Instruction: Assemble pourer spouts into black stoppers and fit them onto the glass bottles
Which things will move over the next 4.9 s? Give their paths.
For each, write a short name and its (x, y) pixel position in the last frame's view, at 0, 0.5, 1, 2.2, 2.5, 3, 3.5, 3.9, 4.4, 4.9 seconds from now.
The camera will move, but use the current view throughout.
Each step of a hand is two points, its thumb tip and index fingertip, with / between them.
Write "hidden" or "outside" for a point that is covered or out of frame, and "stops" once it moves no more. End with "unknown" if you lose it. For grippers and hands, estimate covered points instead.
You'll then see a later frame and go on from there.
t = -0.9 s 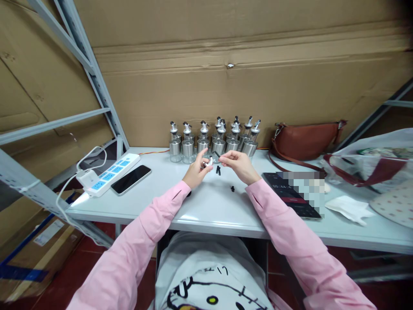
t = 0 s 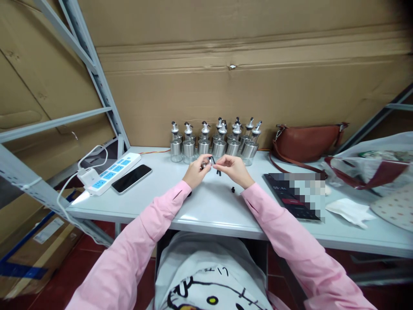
silver pourer spout with black stopper: (208, 162) (208, 163) (211, 164) (215, 169) (217, 155) (222, 120) (228, 86) (233, 58) (223, 133) hidden
thin black spout lever: (213, 160) (213, 161) (214, 161) (217, 167) (222, 152) hidden hidden hidden hidden hidden
glass bottle with steel sleeve: hidden hidden hidden hidden hidden hidden hidden (217, 94) (212, 158) (213, 173)
left hand: (210, 166)/(213, 156) (211, 166)/(212, 158) (215, 167)/(214, 158) (220, 172)/(217, 165) (210, 161)/(206, 149) (199, 155)/(197, 148) (201, 157)/(202, 153) (203, 157)/(197, 149) (219, 175)/(208, 156) (218, 186)/(213, 167)
right hand: (212, 166)/(218, 167) (212, 167)/(216, 166) (215, 167)/(210, 163) (217, 163)/(214, 167) (223, 143)/(218, 148) (212, 122)/(210, 123) (208, 124)/(207, 124) (224, 68)/(225, 64) (217, 138)/(218, 139) (221, 132)/(218, 132)

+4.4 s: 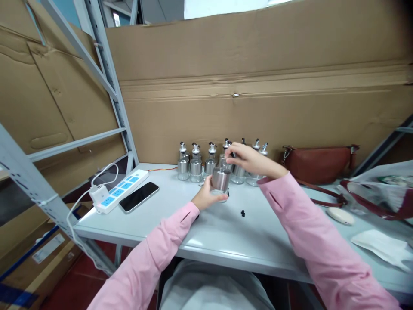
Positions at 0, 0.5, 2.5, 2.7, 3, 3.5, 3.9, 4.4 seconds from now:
silver pourer spout with black stopper: (231, 155) hidden (229, 172) (228, 171) (226, 140) (213, 143) stops
thin black spout lever: hidden hidden (230, 167) (230, 165) (228, 133) hidden hidden hidden
glass bottle with steel sleeve: (221, 178) (222, 194) (223, 198) (225, 197) (215, 163) (212, 160) hidden hidden
left hand: (228, 197)/(216, 176) (227, 209)/(221, 187) (228, 214)/(225, 191) (230, 206)/(224, 184) (195, 169)/(195, 166) (196, 173)/(197, 174) (194, 172)/(197, 176) (202, 181)/(204, 181)
right hand: (225, 159)/(226, 160) (229, 154)/(226, 154) (223, 182)/(224, 168) (225, 179)/(230, 171) (220, 147)/(223, 140) (213, 154)/(212, 146) (210, 154)/(211, 141) (220, 191)/(214, 188)

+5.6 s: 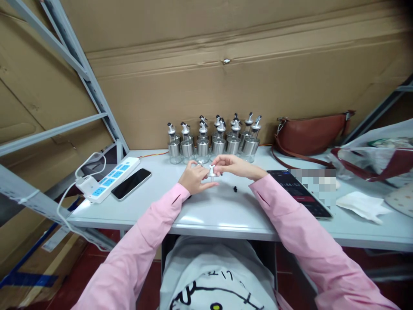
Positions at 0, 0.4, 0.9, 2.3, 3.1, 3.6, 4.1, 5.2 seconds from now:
silver pourer spout: (212, 171) (212, 172) (212, 172) (210, 173) (208, 171) (208, 171) (208, 173) (215, 160)
small black spout cap: (235, 188) (235, 188) (235, 188) (218, 164) (213, 165) (213, 165) (214, 168) hidden
left hand: (218, 185)/(205, 179) (219, 185)/(204, 181) (219, 185)/(204, 181) (211, 180)/(204, 179) (208, 178)/(202, 178) (208, 177)/(202, 178) (208, 179)/(204, 177) (198, 180)/(194, 178)
right hand: (215, 172)/(214, 169) (231, 189)/(234, 185) (232, 191)/(235, 184) (219, 162)/(217, 163) (215, 162)/(214, 163) (215, 166)/(207, 164) (216, 169)/(208, 166) (216, 159)/(211, 156)

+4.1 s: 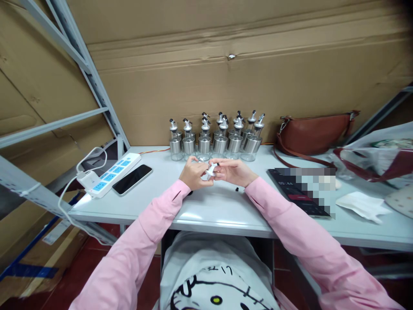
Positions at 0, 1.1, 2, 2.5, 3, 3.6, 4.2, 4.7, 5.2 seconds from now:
silver pourer spout: (210, 171) (218, 157) (213, 167) (216, 161) (221, 161) (221, 160) (219, 153) (215, 155) (214, 156)
small black spout cap: (217, 164) hidden hidden hidden (223, 152) (224, 151) hidden hidden hidden
round black stopper: hidden (189, 183) (200, 162) (205, 161) (209, 161) stops
left hand: (209, 176)/(206, 174) (199, 177)/(195, 175) (205, 162)/(198, 163) (200, 163)/(205, 160) (207, 166)/(207, 164) (206, 166)/(207, 166) (207, 167)/(205, 166) (207, 167)/(205, 167) (206, 168)/(208, 156)
right hand: (218, 166)/(211, 163) (219, 156)/(214, 153) (214, 164)/(209, 162) (217, 159)/(213, 158) (221, 155)/(216, 156) (222, 155)/(217, 155) (222, 150)/(219, 146) (218, 153)/(215, 150) (216, 156)/(216, 152)

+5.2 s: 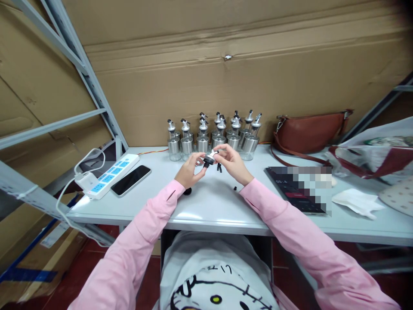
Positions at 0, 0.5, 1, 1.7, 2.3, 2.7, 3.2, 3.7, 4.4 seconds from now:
round black stopper: (208, 161) (205, 162) (207, 163) (205, 162) (206, 162) (206, 164) (205, 165) (205, 168) (206, 169)
left hand: (205, 168)/(206, 156) (204, 169)/(207, 156) (205, 170)/(207, 160) (205, 167)/(208, 157) (205, 167)/(204, 164) (205, 169)/(204, 165) (204, 170)/(201, 169) (203, 173)/(200, 173) (202, 174)/(198, 176)
right hand: (214, 156)/(214, 152) (209, 170)/(206, 157) (210, 170)/(207, 161) (209, 169)/(209, 160) (208, 168)/(209, 161) (210, 169)/(206, 160) (211, 170)/(205, 162) (211, 173)/(204, 164) (211, 173)/(207, 168)

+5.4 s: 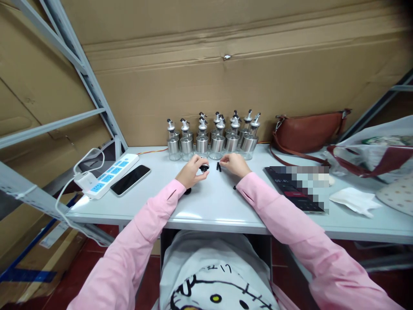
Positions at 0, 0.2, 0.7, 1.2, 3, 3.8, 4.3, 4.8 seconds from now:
silver pourer spout: (204, 166) (203, 165) (202, 166) (203, 166) (196, 161) (201, 158) (232, 147) (243, 149)
round black stopper: (203, 169) (202, 169) (199, 170) (200, 171) (194, 166) (199, 162) (229, 151) (240, 153)
thin black spout lever: (218, 166) (218, 166) (218, 164) (211, 165) (199, 156) (204, 153) (239, 141) (252, 143)
left hand: (207, 172)/(209, 166) (204, 172)/(209, 167) (201, 172)/(206, 166) (200, 174)/(208, 157) (196, 169)/(196, 152) (206, 164)/(200, 148) (200, 124)/(196, 116) (190, 122)/(190, 120)
right hand: (220, 163)/(220, 163) (221, 165)/(220, 164) (220, 162)/(221, 162) (211, 161)/(212, 160) unknown

